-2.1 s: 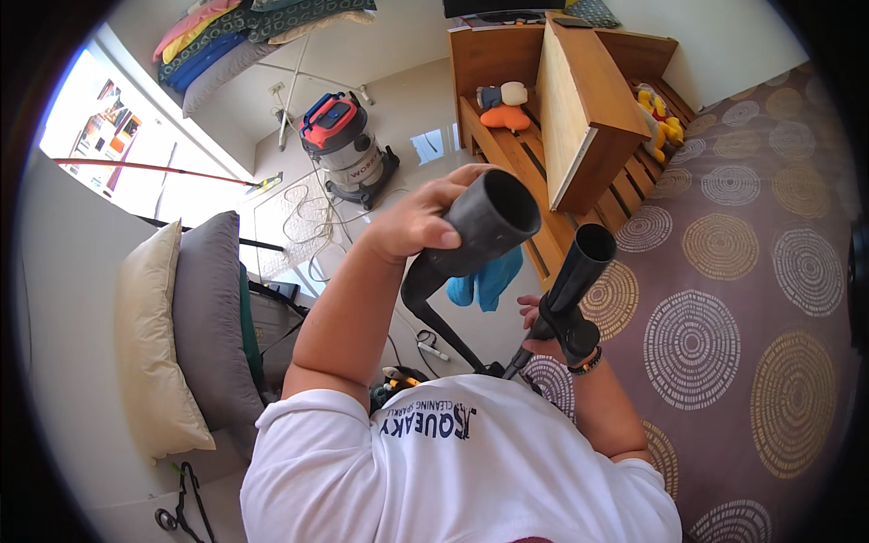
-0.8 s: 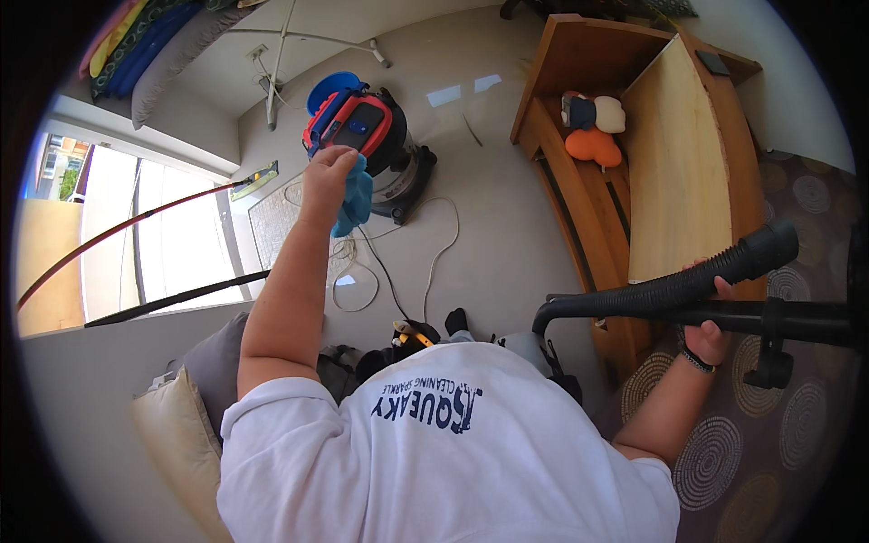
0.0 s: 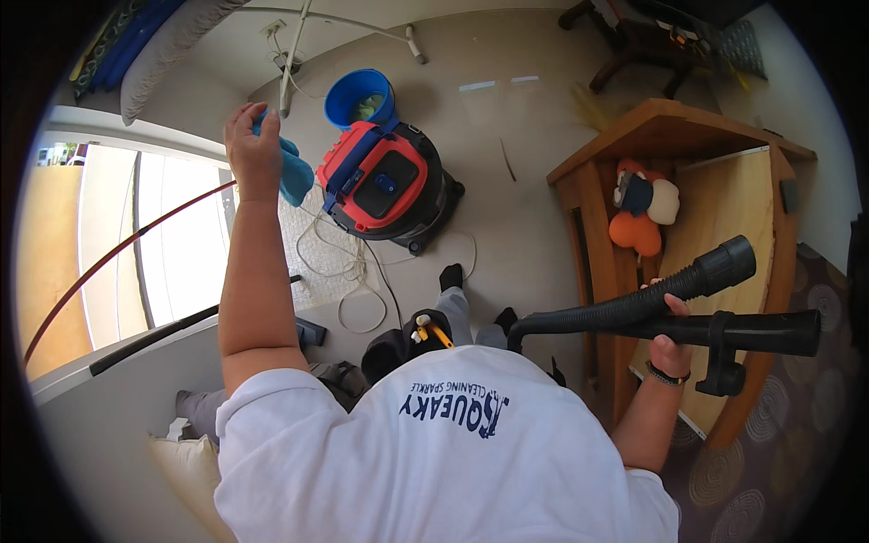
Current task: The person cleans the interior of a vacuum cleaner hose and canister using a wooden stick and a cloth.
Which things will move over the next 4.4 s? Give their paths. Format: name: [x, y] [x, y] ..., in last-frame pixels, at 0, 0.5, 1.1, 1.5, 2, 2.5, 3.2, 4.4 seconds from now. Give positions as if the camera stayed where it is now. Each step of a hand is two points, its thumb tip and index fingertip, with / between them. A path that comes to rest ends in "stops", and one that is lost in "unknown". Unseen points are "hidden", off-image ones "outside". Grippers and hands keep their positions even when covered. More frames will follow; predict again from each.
black ribbed vacuum hose: [631, 307] [580, 239] [500, 310] [482, 305] [485, 289] [515, 232] [555, 246] [474, 281]
black vacuum wand with crevice nozzle: [693, 330] [611, 260] [613, 301] [619, 283] [605, 269] [570, 236] [572, 269] [591, 285]
blue cloth: [291, 171] [352, 166] stops
left hand: [272, 111]/[265, 106] [564, 279]/[560, 244] [483, 260]/[483, 270] [452, 254]/[454, 262] [462, 250]/[467, 257] [511, 231]/[510, 232] [550, 254]/[548, 223] [446, 227]/[448, 234]
right hand: [658, 344]/[666, 294] [572, 286]/[571, 248] [589, 311]/[592, 297] [601, 292]/[603, 279] [587, 278]/[588, 267] [518, 273]/[527, 256] [512, 286]/[517, 272] [550, 292]/[552, 275]

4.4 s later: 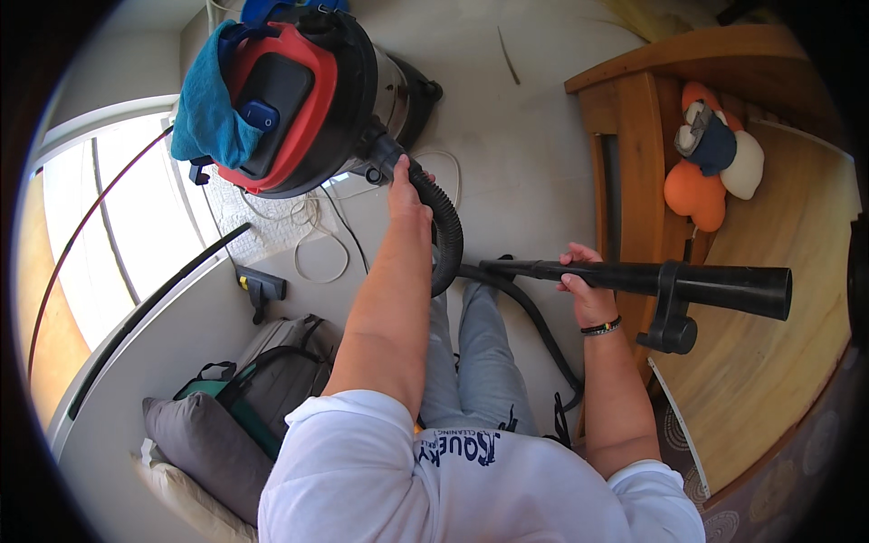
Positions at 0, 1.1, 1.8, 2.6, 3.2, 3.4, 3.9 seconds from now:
black ribbed vacuum hose: [449, 238] [454, 215] [427, 175] [417, 143] [429, 174] [430, 193] [433, 222]
black vacuum wand with crevice nozzle: [631, 277] [616, 264] [458, 131] outside outside outside outside
left hand: [406, 157]/[411, 167] [400, 114]/[401, 123] [393, 129]/[380, 123] outside outside outside outside
right hand: [565, 277]/[572, 247] [535, 264]/[537, 238] [439, 206]/[433, 180] [408, 160]/[427, 122] [391, 142]/[403, 125] [377, 144]/[393, 130] [396, 164]/[425, 145]

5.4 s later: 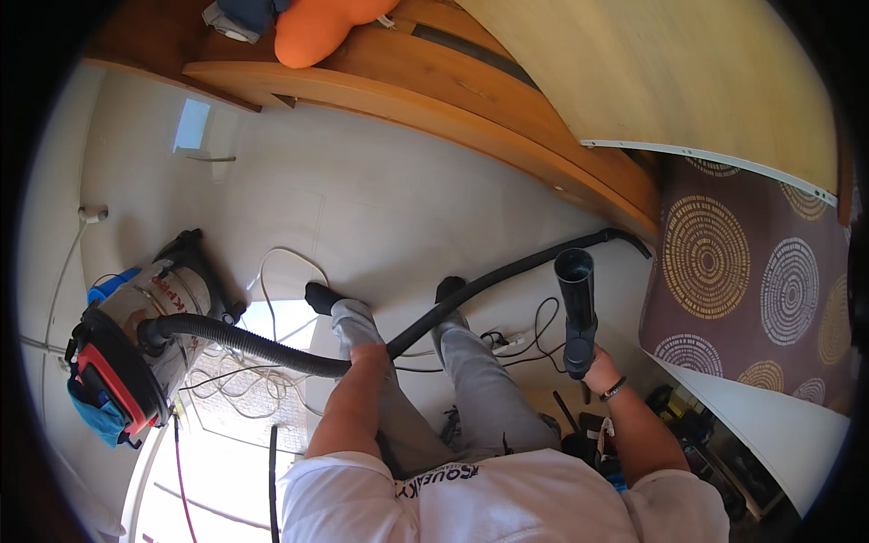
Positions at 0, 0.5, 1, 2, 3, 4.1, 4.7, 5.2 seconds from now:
black ribbed vacuum hose: [401, 345] [497, 453] hidden hidden hidden hidden hidden hidden
black vacuum wand with crevice nozzle: [580, 319] [606, 402] [678, 499] hidden [754, 533] hidden hidden hidden
left hand: [384, 363]/[379, 355] [465, 490]/[450, 451] unknown
right hand: [567, 368]/[574, 352] [574, 432]/[585, 411] [566, 521]/[596, 504] unknown

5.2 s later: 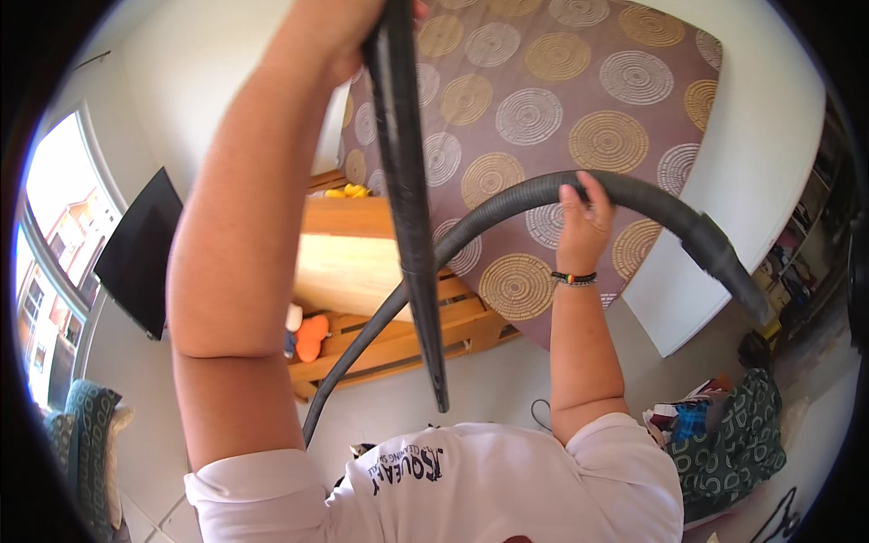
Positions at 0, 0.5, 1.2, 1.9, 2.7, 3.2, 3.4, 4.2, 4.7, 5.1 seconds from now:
black ribbed vacuum hose: [496, 208] [489, 330] [262, 414] [226, 431] [230, 346] [254, 330] [247, 344] [202, 423] [200, 429] [218, 422]
black vacuum wand with crevice nozzle: [401, 136] [123, 304] [197, 326] [196, 393] [215, 376] [206, 403] [204, 409] [176, 417] [189, 421] [186, 414]
left hand: outside [106, 197]/[102, 194] [195, 355]/[187, 340] [204, 411]/[193, 401] [221, 388]/[215, 379] [212, 404]/[207, 392] [209, 408]/[206, 398] [203, 414]/[199, 405] [203, 408]/[218, 415] [200, 404]/[207, 404]
right hand: [564, 189]/[583, 173] [714, 193]/[750, 253] [272, 321]/[264, 269] [169, 382]/[188, 388] [209, 322]/[203, 314] [240, 308]/[233, 297] [231, 316]/[228, 302] [205, 367]/[203, 344] [223, 394]/[197, 385] [236, 408]/[215, 387]

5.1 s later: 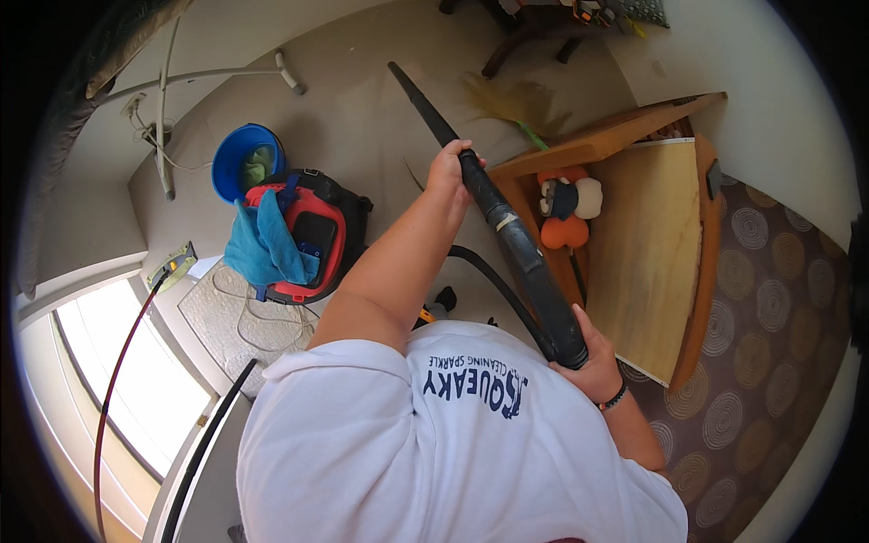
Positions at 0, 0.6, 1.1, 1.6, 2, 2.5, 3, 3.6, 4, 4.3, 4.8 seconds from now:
black ribbed vacuum hose: [492, 274] [460, 261] [464, 265] [478, 289] [496, 302] [514, 318] [511, 321] [475, 307] [455, 312] [454, 315] [420, 295]
black vacuum wand with crevice nozzle: [448, 140] [466, 185] [505, 236] [524, 280] [533, 290] [549, 311] [543, 312] [510, 318] [497, 354] [483, 338] [459, 314]
blue cloth: [266, 244] [266, 244] [266, 244] [266, 244] [266, 244] [266, 244] [266, 244] [266, 244] [268, 240] [269, 238] [242, 287]
red-lidded steel vacuum canister: [312, 238] [312, 238] [312, 238] [312, 238] [312, 238] [312, 238] [312, 238] [312, 238] [315, 239] [310, 237] [281, 271]
left hand: [466, 140]/[468, 150] [365, 228]/[358, 209] [309, 278]/[303, 246] [306, 269]/[291, 241] [334, 316]/[316, 291] [359, 322]/[339, 293] [351, 314]/[334, 282] [302, 273]/[294, 240] [276, 242]/[256, 213] [272, 237]/[253, 214] [247, 291]/[224, 275]
right hand: [552, 365]/[570, 305] [586, 361]/[596, 321] [625, 420]/[634, 383] [607, 441]/[615, 411] [594, 426]/[601, 396] [590, 430]/[602, 404] [567, 422]/[579, 396] [522, 452]/[546, 423] [522, 502]/[547, 472] [511, 490]/[537, 460] [525, 468]/[536, 428]

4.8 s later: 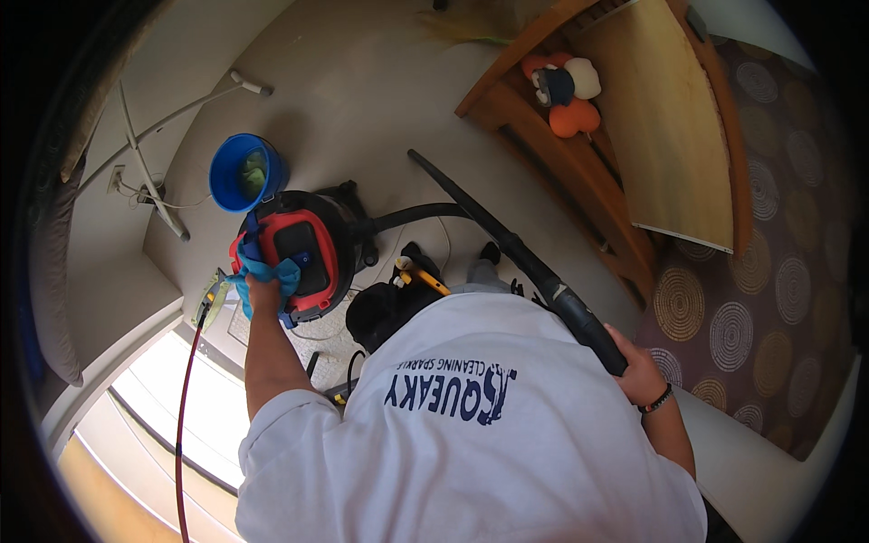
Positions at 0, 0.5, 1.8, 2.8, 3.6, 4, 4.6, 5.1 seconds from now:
black ribbed vacuum hose: [434, 210] [391, 213] [456, 99] [369, 82] [365, 81] [361, 72] [370, 78] [355, 69]
black vacuum wand with crevice nozzle: [482, 217] [407, 189] [504, 74] [420, 13] [409, 16] [406, 23] [417, 23] [394, 22]
blue cloth: [265, 276] [266, 310] [241, 289] stops
red-lidded steel vacuum canister: [306, 254] [301, 278] stops
left hand: [274, 280]/[249, 275] [273, 312]/[250, 312] [287, 188]/[256, 165] [248, 212]/[229, 208] [239, 199]/[220, 191] [232, 215]/[216, 207] [242, 188]/[224, 181] [236, 227]/[217, 222]
right hand: [606, 373]/[606, 322] [576, 309]/[558, 257] [613, 199]/[584, 152] [453, 56]/[439, 37] [463, 90]/[443, 61] [488, 113]/[460, 82] [472, 106]/[454, 75] [453, 102]/[430, 76]

